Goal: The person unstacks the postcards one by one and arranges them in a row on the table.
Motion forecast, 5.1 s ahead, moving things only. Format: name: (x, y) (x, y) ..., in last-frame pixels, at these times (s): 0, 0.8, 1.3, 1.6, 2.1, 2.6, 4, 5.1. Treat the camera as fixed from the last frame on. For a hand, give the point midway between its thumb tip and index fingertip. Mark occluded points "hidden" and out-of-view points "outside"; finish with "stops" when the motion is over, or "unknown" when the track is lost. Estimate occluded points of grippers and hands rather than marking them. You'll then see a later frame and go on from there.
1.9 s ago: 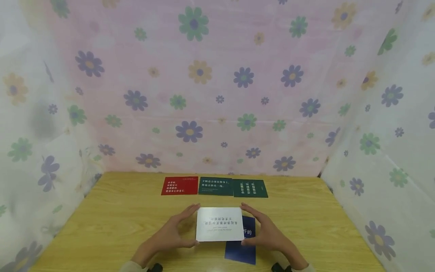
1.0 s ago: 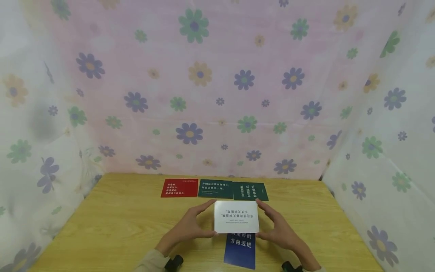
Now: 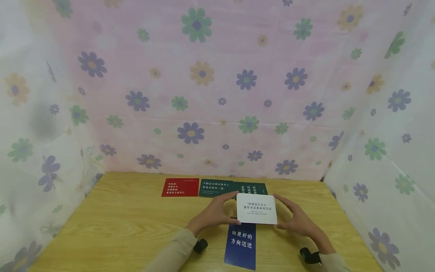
white postcard: (256, 209) (273, 197) (280, 195) (282, 194) stops
blue postcard: (241, 243) (241, 243) (241, 243) (241, 243) (241, 243) (241, 243) (237, 243) (218, 249)
left hand: (235, 207) (254, 195) (261, 194) (263, 194) (267, 191) (266, 190) outside (200, 247)
right hand: (269, 210) (284, 200) (291, 196) (292, 195) (296, 192) (297, 192) (239, 240) (233, 258)

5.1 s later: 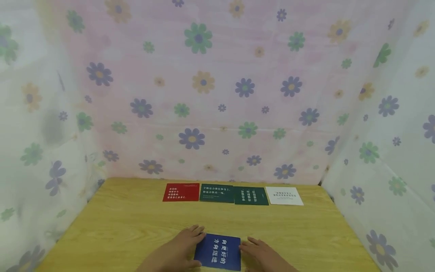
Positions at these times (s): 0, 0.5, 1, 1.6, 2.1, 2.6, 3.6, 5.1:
blue postcard: (218, 252) (220, 251) (220, 251) (220, 252) (219, 248) (217, 240) (200, 232) (167, 214)
right hand: (234, 260) (235, 251) (235, 254) (234, 252) (234, 248) (233, 242) (216, 232) (182, 211)

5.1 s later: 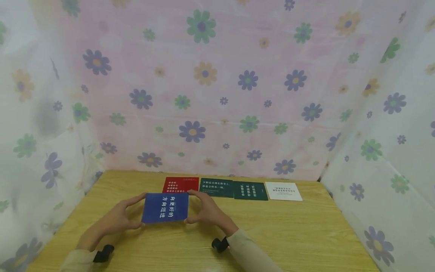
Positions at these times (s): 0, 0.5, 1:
blue postcard: (166, 208) (159, 198) (153, 191)
left hand: (142, 208) (137, 199) (132, 193)
right hand: (181, 206) (174, 195) (166, 189)

